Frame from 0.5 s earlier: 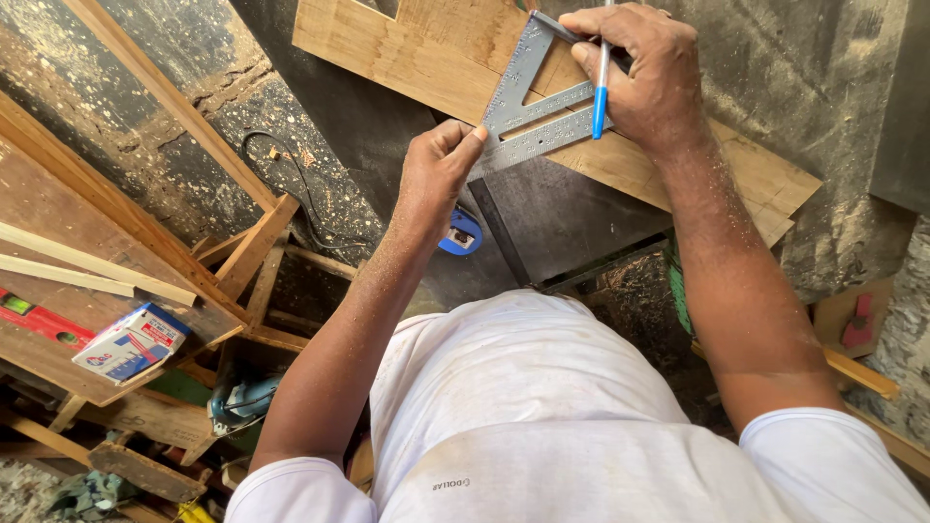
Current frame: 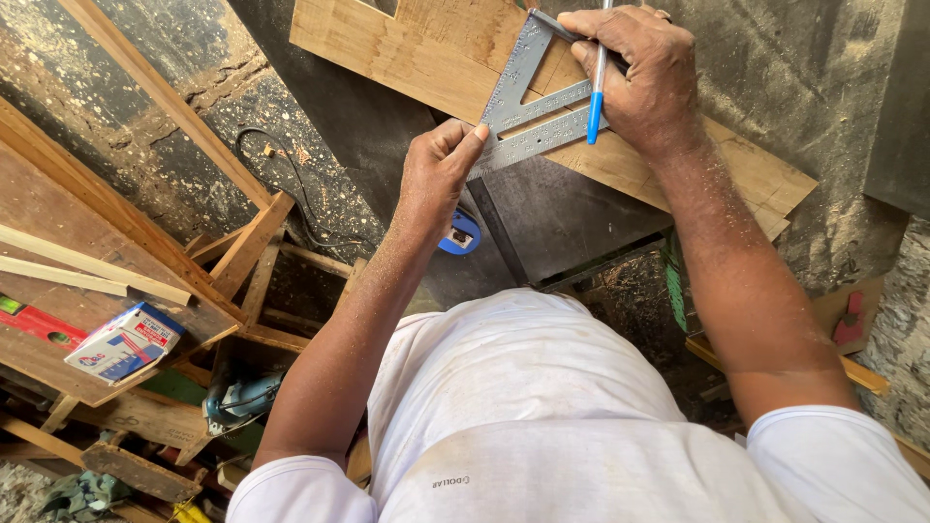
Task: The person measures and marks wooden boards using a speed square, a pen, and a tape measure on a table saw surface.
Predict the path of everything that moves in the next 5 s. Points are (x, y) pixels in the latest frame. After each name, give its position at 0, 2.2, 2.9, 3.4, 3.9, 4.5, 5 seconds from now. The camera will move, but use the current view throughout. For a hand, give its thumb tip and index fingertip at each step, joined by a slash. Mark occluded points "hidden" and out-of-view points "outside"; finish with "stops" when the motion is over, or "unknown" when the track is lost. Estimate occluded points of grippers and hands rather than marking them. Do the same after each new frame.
metal speed square: (530, 105) (546, 104) (545, 23) outside hidden hidden hidden
white pen with blue cap: (599, 78) (650, 54) (777, 257) (805, 287) (842, 245) stops
blue tape measure: (459, 234) (459, 234) (459, 234) (459, 234) (467, 237) (458, 242) (514, 275)
long light wooden board: (538, 122) (538, 122) (538, 122) (538, 122) (538, 122) (529, 135) (496, 130)
right hand: (581, 51)/(572, 27) (580, 44)/(576, 11) (743, 228)/(734, 216) (777, 251)/(774, 237) (787, 237)/(813, 223) (694, 257)/(771, 227) (667, 259)/(711, 235)

